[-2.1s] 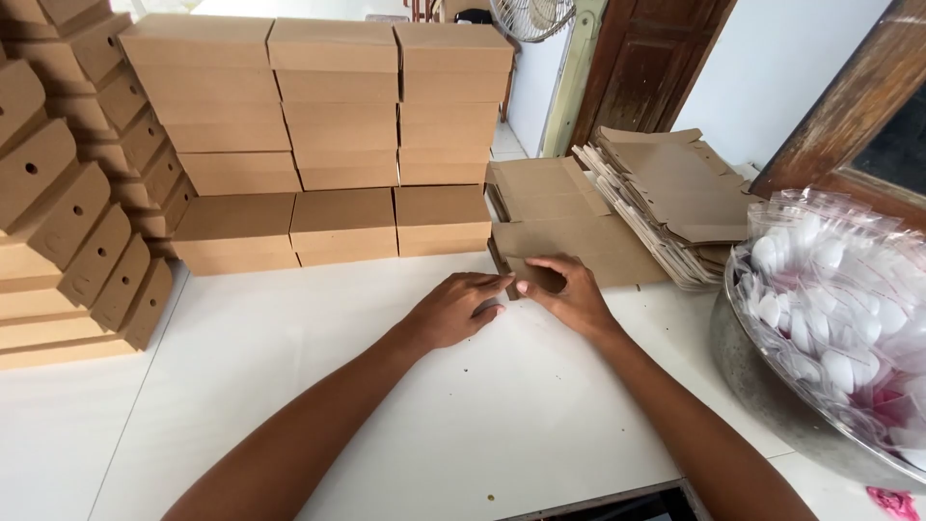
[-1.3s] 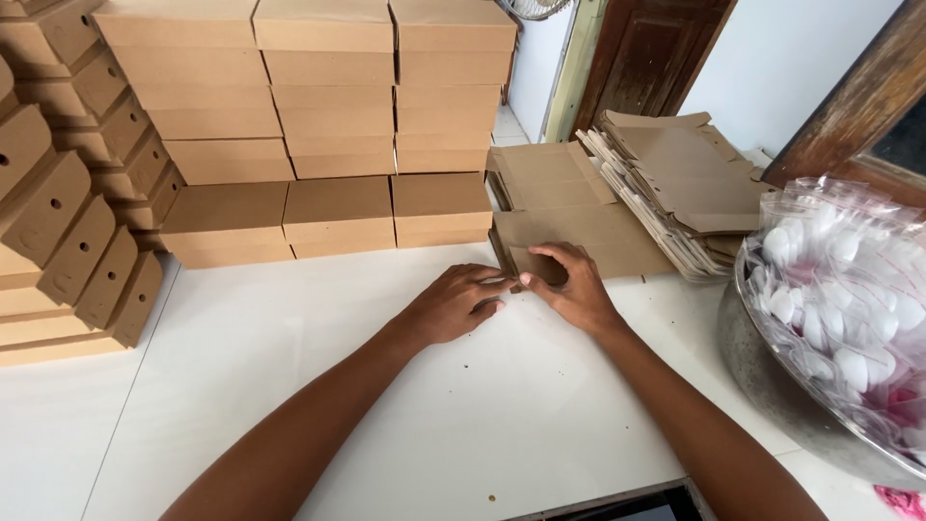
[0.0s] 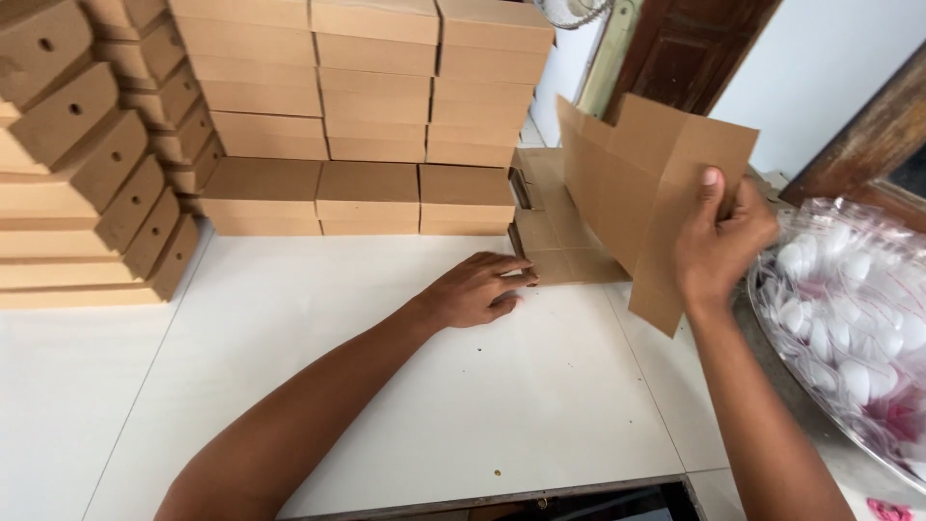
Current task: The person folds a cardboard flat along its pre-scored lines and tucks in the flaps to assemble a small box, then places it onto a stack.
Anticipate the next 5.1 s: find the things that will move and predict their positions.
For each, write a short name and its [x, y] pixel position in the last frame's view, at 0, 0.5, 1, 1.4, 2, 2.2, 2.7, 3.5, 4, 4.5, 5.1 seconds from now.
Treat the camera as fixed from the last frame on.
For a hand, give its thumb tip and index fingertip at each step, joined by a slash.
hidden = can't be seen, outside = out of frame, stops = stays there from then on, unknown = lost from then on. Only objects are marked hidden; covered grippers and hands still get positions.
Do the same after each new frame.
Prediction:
brown cardboard box flat: [648, 195] [452, 381] [413, 397] [417, 385] [437, 393] [443, 403] [432, 396] [438, 405] stops
left hand: [516, 299]/[535, 280] [378, 309]/[398, 326] [340, 456]/[358, 409] [435, 497]/[421, 422] [459, 482]/[433, 497] [393, 440]/[455, 465] [413, 431]/[412, 384] [474, 440]/[485, 368] [446, 375]/[457, 333] [440, 372]/[457, 336] [406, 361]/[424, 305]
right hand: [718, 167]/[726, 228] [374, 454]/[385, 444] [411, 462]/[376, 444] [415, 520]/[409, 430] [464, 448]/[477, 432] [465, 449]/[459, 434] [463, 447]/[447, 386] [484, 413]/[479, 353] [498, 402]/[497, 343] [472, 476]/[441, 419] [483, 424]/[503, 384]

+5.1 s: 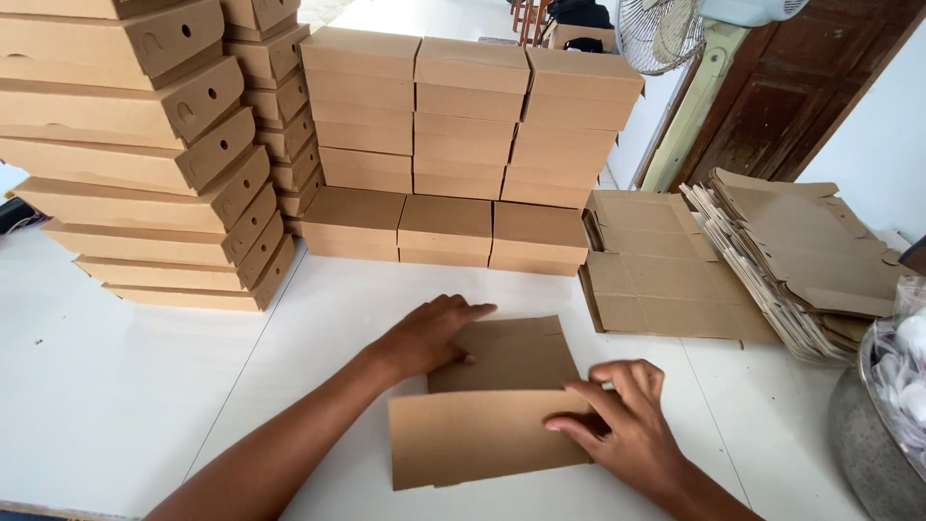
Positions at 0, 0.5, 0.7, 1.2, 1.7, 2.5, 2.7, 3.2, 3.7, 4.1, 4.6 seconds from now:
brown cardboard box flat: [499, 402] [477, 417] [479, 417] [474, 410] [480, 403] [486, 418] [488, 415] [503, 432] [504, 442] [506, 441] [500, 435]
left hand: [472, 360]/[493, 310] [428, 305]/[441, 302] [427, 305]/[442, 309] [428, 293]/[446, 289] [472, 326]/[478, 296] [437, 316]/[440, 305] [439, 312]/[443, 309] [480, 390]/[491, 393] [519, 388]/[524, 342] [536, 410]/[542, 356] [501, 419]/[517, 355]
right hand: [543, 427]/[568, 389] outside/[490, 444] [513, 491]/[508, 434] outside/[456, 503] [516, 503]/[496, 432] [533, 444]/[516, 386] [534, 444]/[516, 386] [556, 413]/[545, 369] [538, 442]/[524, 385] [541, 443]/[543, 374] [541, 440]/[542, 374]

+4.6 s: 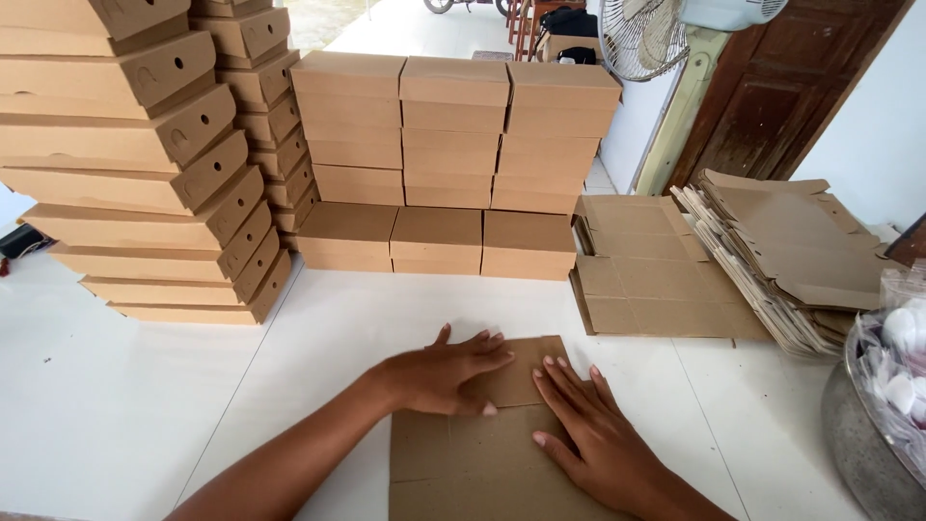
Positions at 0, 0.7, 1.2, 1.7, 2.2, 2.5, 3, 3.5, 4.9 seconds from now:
brown cardboard box flat: [495, 431] [496, 399] [497, 401] [490, 408] [482, 411] [488, 414] [495, 408] [494, 406] [484, 410]
left hand: [494, 415]/[510, 352] [476, 342]/[483, 317] [440, 337]/[442, 316] [356, 516]/[368, 453] [442, 505]/[439, 494] outside/[453, 476] outside/[446, 507] outside [448, 478]/[451, 423]
right hand: [536, 435]/[535, 370] outside/[477, 491] [498, 506]/[478, 482] outside/[471, 485] outside/[453, 504] outside/[466, 516] outside/[472, 514] outside outside/[456, 506]

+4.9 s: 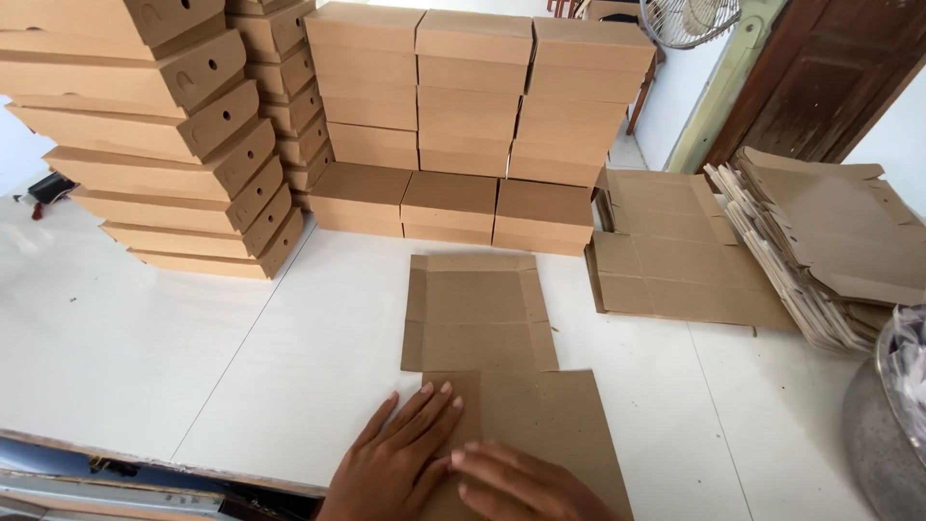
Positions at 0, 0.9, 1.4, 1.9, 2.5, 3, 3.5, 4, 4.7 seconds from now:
brown cardboard box flat: [495, 391] [497, 392] [498, 389] [505, 391] [519, 371] [510, 361] stops
left hand: [454, 455]/[460, 401] [424, 515]/[439, 487] [435, 423]/[404, 359] [464, 380]/[466, 328] [452, 369]/[490, 285] [450, 368]/[493, 291] [414, 332]/[461, 291] [447, 295]/[456, 296] [485, 303]/[498, 260]
right hand: outside/[459, 485] outside/[462, 440] [467, 515]/[459, 436] [477, 508]/[466, 435] [490, 478]/[483, 429] [486, 454]/[477, 422] [478, 458]/[474, 417] stops

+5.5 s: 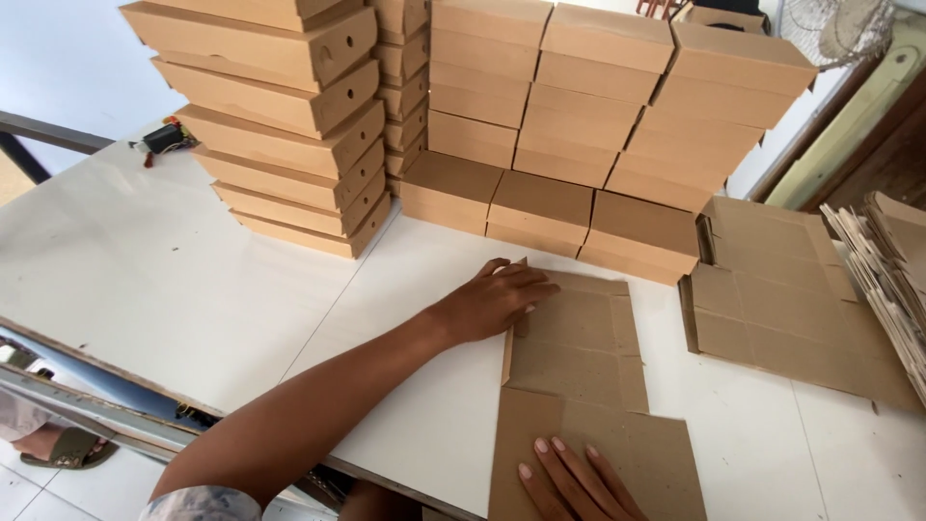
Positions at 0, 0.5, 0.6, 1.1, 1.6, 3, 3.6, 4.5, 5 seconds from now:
brown cardboard box flat: [579, 408] [586, 409] [588, 411] [592, 411] [595, 408] [600, 386] [596, 398] [597, 398] [589, 394]
left hand: [525, 305]/[555, 293] [537, 323]/[539, 278] [537, 300]/[539, 270] [537, 322]/[545, 261] [523, 285]/[533, 257] [544, 324]/[556, 291] [545, 333]/[568, 297] [562, 337]/[582, 309] [566, 329]/[581, 297]
right hand: outside/[524, 467] outside/[530, 470] outside/[532, 468] outside/[535, 465] outside/[537, 465] [629, 332]/[638, 295] [630, 319]/[634, 287] [622, 312]/[604, 287] [604, 327]/[593, 292]

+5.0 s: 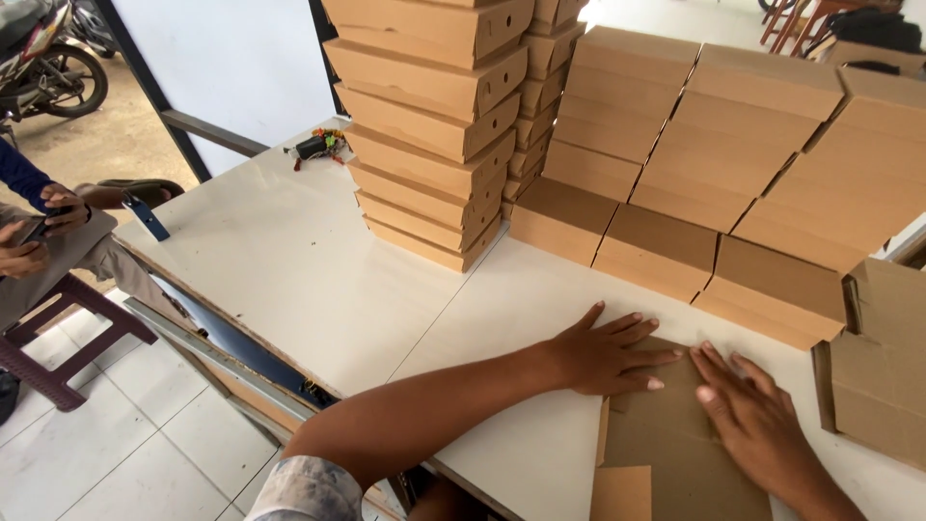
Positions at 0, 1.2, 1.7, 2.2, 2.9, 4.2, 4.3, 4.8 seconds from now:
brown cardboard box flat: [677, 463] [675, 464] [657, 441] [653, 445] [661, 440] [655, 427] [658, 427] [662, 438]
left hand: [661, 385]/[680, 353] [646, 357]/[628, 328] [622, 319]/[603, 307] [622, 317]/[628, 305] [671, 372]/[701, 363] [650, 352]/[639, 336] stops
right hand: [704, 391]/[694, 349] [735, 400]/[728, 364] [723, 403]/[712, 379] [684, 435]/[693, 369] [663, 450]/[666, 373] [707, 429]/[759, 425] [719, 417]/[743, 407] [705, 410]/[733, 392]

